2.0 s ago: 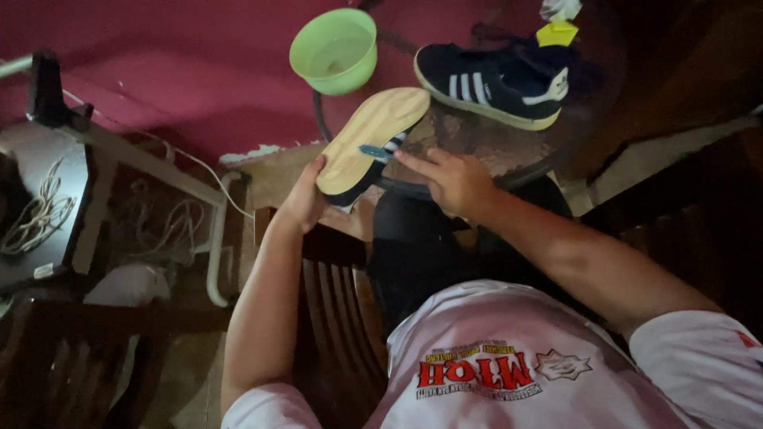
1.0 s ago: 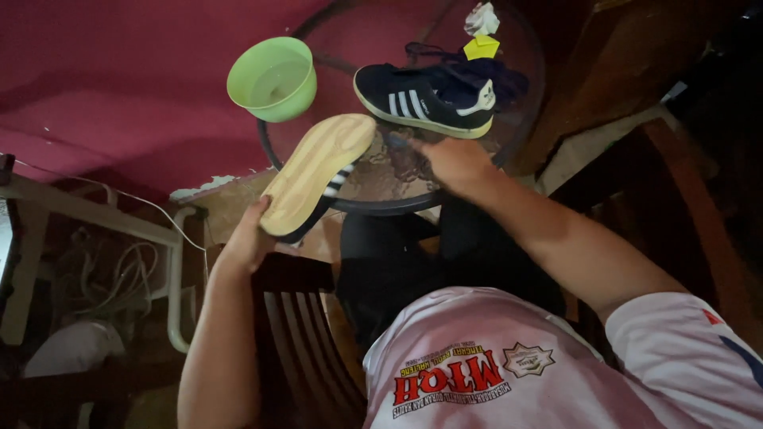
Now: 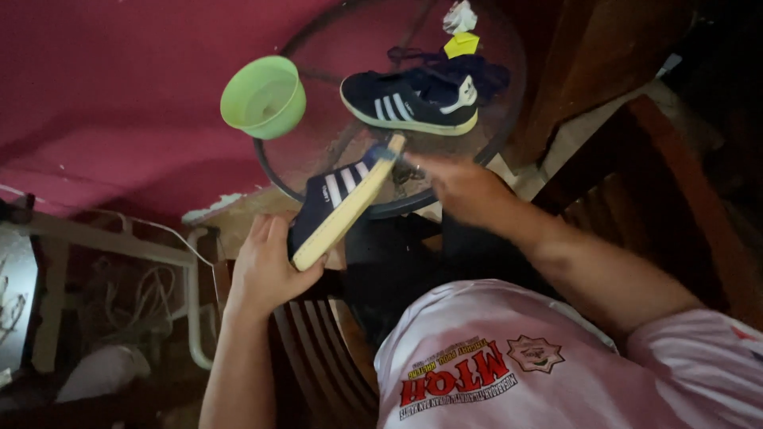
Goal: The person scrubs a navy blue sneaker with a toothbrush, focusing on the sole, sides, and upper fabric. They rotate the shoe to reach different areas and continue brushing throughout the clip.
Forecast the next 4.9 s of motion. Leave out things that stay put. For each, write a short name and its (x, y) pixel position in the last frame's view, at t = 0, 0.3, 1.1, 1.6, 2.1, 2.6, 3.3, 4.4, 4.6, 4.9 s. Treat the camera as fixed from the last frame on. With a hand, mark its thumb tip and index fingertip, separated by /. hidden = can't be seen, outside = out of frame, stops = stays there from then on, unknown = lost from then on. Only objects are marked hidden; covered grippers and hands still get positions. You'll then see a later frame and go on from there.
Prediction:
navy sneaker with white stripes: (341, 203) (346, 202) (344, 198) (324, 197) (333, 201) (327, 207) (333, 201) (309, 202) (309, 202) (308, 195)
blue toothbrush: (399, 158) (376, 211) (411, 159) (346, 236) (331, 254) (345, 239) (351, 255) (410, 150) (392, 150) (391, 142)
left hand: (320, 259)/(297, 220) (318, 257)/(298, 219) (313, 256)/(296, 212) (328, 233)/(273, 207) (350, 236)/(293, 210) (353, 236)/(274, 210) (354, 237)/(286, 201) (281, 270)/(252, 228) stops
right hand: (437, 183)/(408, 161) (415, 218)/(392, 209) (431, 180)/(419, 163) (394, 249)/(352, 236) (384, 251)/(334, 249) (403, 240)/(357, 238) (404, 258)/(366, 253) (432, 168)/(423, 164) (422, 173)/(406, 157) (425, 165)/(408, 151)

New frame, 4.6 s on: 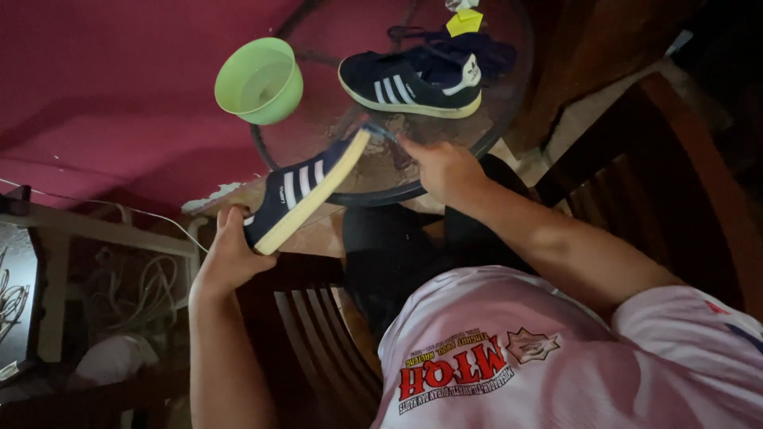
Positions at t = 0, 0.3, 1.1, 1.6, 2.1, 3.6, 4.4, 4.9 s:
navy sneaker with white stripes: (305, 191) (304, 184) (301, 178) (291, 175) (284, 181) (334, 193) (335, 194) (341, 196)
blue toothbrush: (389, 136) (387, 127) (386, 150) (359, 156) (360, 150) (363, 219) (414, 143) (404, 126)
left hand: (278, 260)/(249, 221) (273, 260)/(253, 216) (272, 220)/(271, 219) (235, 198)/(253, 199) (251, 202)/(257, 197) (315, 229)/(319, 205) (324, 247)/(297, 197) (320, 237)/(296, 228)
right hand: (420, 160)/(403, 143) (423, 152)/(405, 137) (407, 169)/(401, 160) (399, 169)/(376, 158) (399, 116)/(382, 127) (397, 219)/(392, 214) (442, 156)/(448, 160) (427, 142)/(424, 133)

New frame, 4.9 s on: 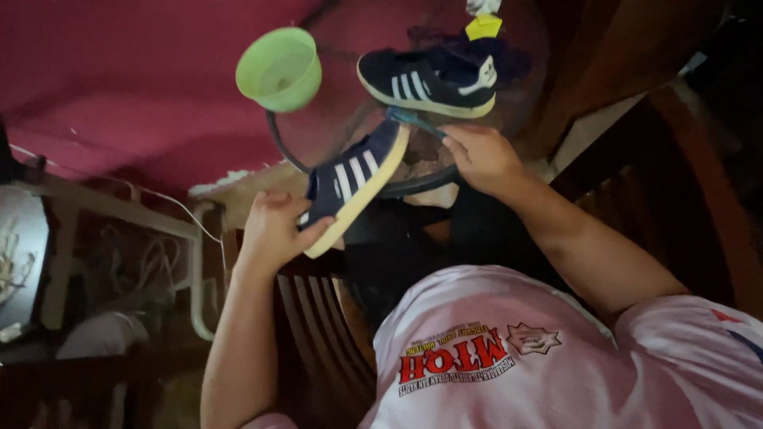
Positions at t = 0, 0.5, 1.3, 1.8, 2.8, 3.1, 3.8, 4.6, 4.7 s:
navy sneaker with white stripes: (354, 185) (353, 183) (343, 173) (338, 171) (348, 179) (366, 184) (369, 179) (363, 154) (360, 153)
blue toothbrush: (420, 123) (437, 117) (435, 141) (447, 134) (445, 164) (399, 132) (359, 134) (331, 111) (333, 108)
left hand: (331, 223)/(308, 213) (311, 223)/(298, 215) (307, 210)/(293, 197) (332, 201)/(318, 195) (314, 194)/(311, 206) (333, 197)/(328, 209) (341, 164)/(343, 155) (343, 155)/(342, 123) (342, 155)/(340, 120)
right hand: (441, 140)/(439, 131) (459, 136)/(461, 141) (456, 157)/(448, 156) (468, 147)/(457, 144) (466, 162)/(461, 165) (411, 175)/(412, 138) (386, 150)/(401, 152) (361, 118)/(368, 119) (361, 116)/(366, 117)

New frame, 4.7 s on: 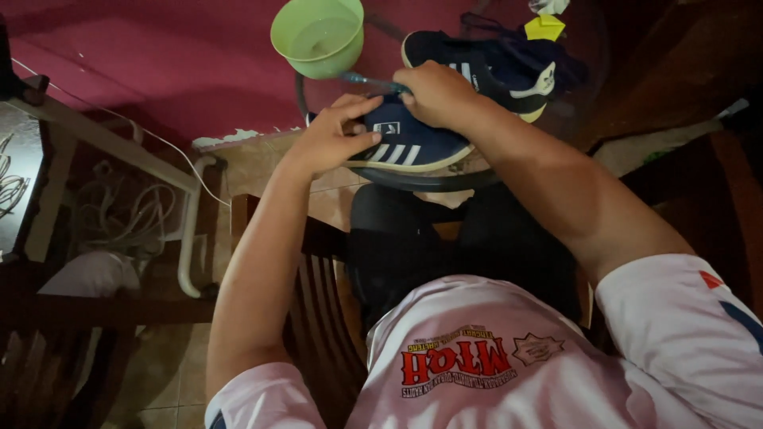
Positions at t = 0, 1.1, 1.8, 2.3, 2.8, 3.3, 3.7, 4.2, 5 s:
navy sneaker with white stripes: (396, 136) (384, 137) (377, 145) (381, 145) (379, 147) (384, 152) (378, 152) (379, 146) (384, 142)
blue toothbrush: (376, 82) (425, 150) (415, 160) (420, 146) (423, 131) (438, 111) (430, 118) (417, 153) (430, 156)
left hand: (379, 135)/(383, 97) (369, 133)/(364, 118) (368, 152)/(360, 123) (370, 153)/(361, 116) (364, 150)/(360, 120) (374, 170)/(329, 121) (354, 220)/(348, 202) (377, 208)/(358, 175) (362, 195)/(351, 161)
right hand: (403, 96)/(408, 99) (455, 173)/(441, 155) (458, 186)/(437, 165) (454, 171)/(431, 153) (451, 157)/(439, 139) (471, 143)/(452, 119) (464, 145)/(446, 128) (443, 180)/(429, 157) (455, 173)/(443, 159)

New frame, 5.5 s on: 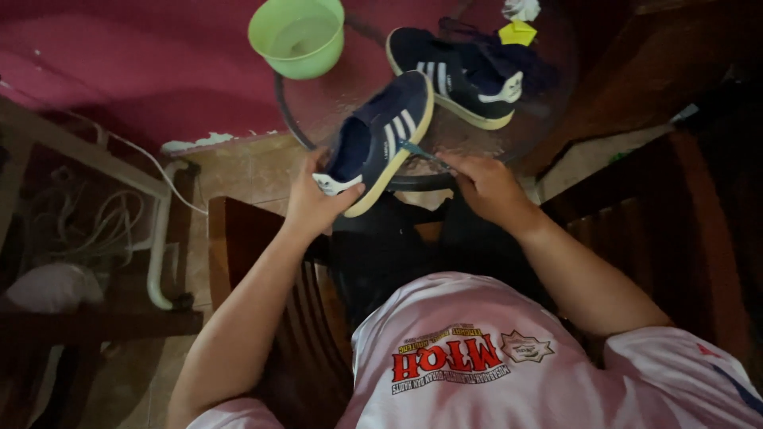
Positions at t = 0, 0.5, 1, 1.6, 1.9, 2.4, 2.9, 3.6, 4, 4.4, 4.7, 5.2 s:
navy sneaker with white stripes: (377, 142) (368, 151) (348, 151) (358, 150) (376, 144) (395, 128) (426, 114) (470, 93) stops
navy sneaker with white stripes: (457, 77) (457, 77) (449, 82) (449, 82) (462, 82) (471, 82) (421, 60) (380, 128) (369, 136) (381, 141) (390, 145) (392, 145)
blue toothbrush: (427, 156) (431, 146) (520, 60) (505, 72) (494, 80) (512, 62) (482, 44) (345, 185) (430, 127) (438, 186) (421, 209) (447, 161)
left hand: (361, 188)/(327, 152) (331, 183)/(326, 164) (316, 182)/(301, 151) (353, 202)/(322, 149) (395, 211)/(347, 143) (416, 190)/(405, 154) (454, 163)/(463, 144) (382, 205)/(368, 161) (351, 189)/(327, 156) (365, 193)/(350, 172) (383, 194)/(367, 189) (374, 189)/(354, 181)
right hand: (449, 168)/(436, 152) (458, 158)/(440, 144) (520, 97)/(522, 70) (507, 114)/(513, 72) (488, 124)/(502, 85) (497, 124)/(516, 88) (454, 126)/(471, 70) (370, 204)/(370, 167) (437, 169)/(442, 154) (482, 199)/(469, 186) (463, 219)/(452, 217) (481, 181)/(475, 178)

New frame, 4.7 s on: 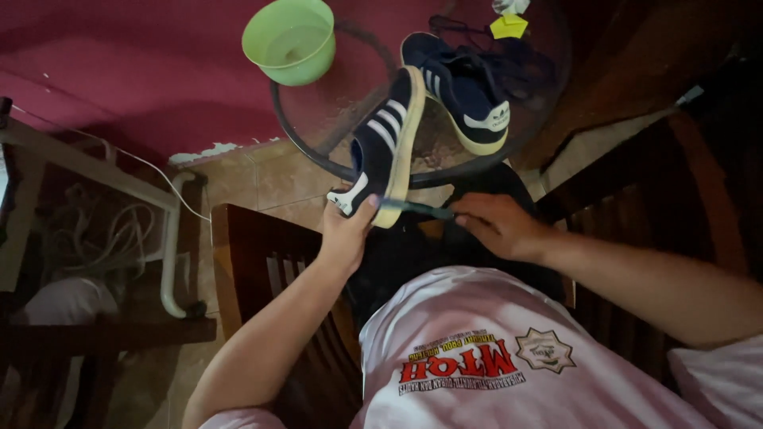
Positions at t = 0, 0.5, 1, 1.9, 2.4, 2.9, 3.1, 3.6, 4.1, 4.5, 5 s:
navy sneaker with white stripes: (384, 148) (386, 148) (377, 144) (374, 146) (363, 148) (366, 153) (366, 153) (373, 152) (365, 151) (362, 148) (363, 157)
blue toothbrush: (417, 209) (441, 160) (459, 144) (452, 147) (425, 178) (393, 167) (420, 147) (409, 175) (420, 147) (428, 153) (456, 120)
left hand: (379, 196)/(363, 191) (369, 192)/(350, 184) (346, 181)/(347, 173) (341, 181)/(339, 165) (335, 175)/(330, 162) (331, 180)/(321, 166) (334, 185)/(323, 167) (342, 185)/(332, 170) (328, 174)/(319, 164) (312, 171)/(303, 157) (316, 176)/(299, 155)
right hand: (459, 217)/(449, 215) (476, 178)/(470, 176) (484, 166)/(478, 161) (474, 173)/(471, 160) (480, 173)/(462, 164) (439, 136)/(424, 141) (479, 130)/(461, 128) (448, 180)/(440, 171) (445, 168)/(437, 159) (449, 176)/(446, 171) (479, 146)/(477, 129)

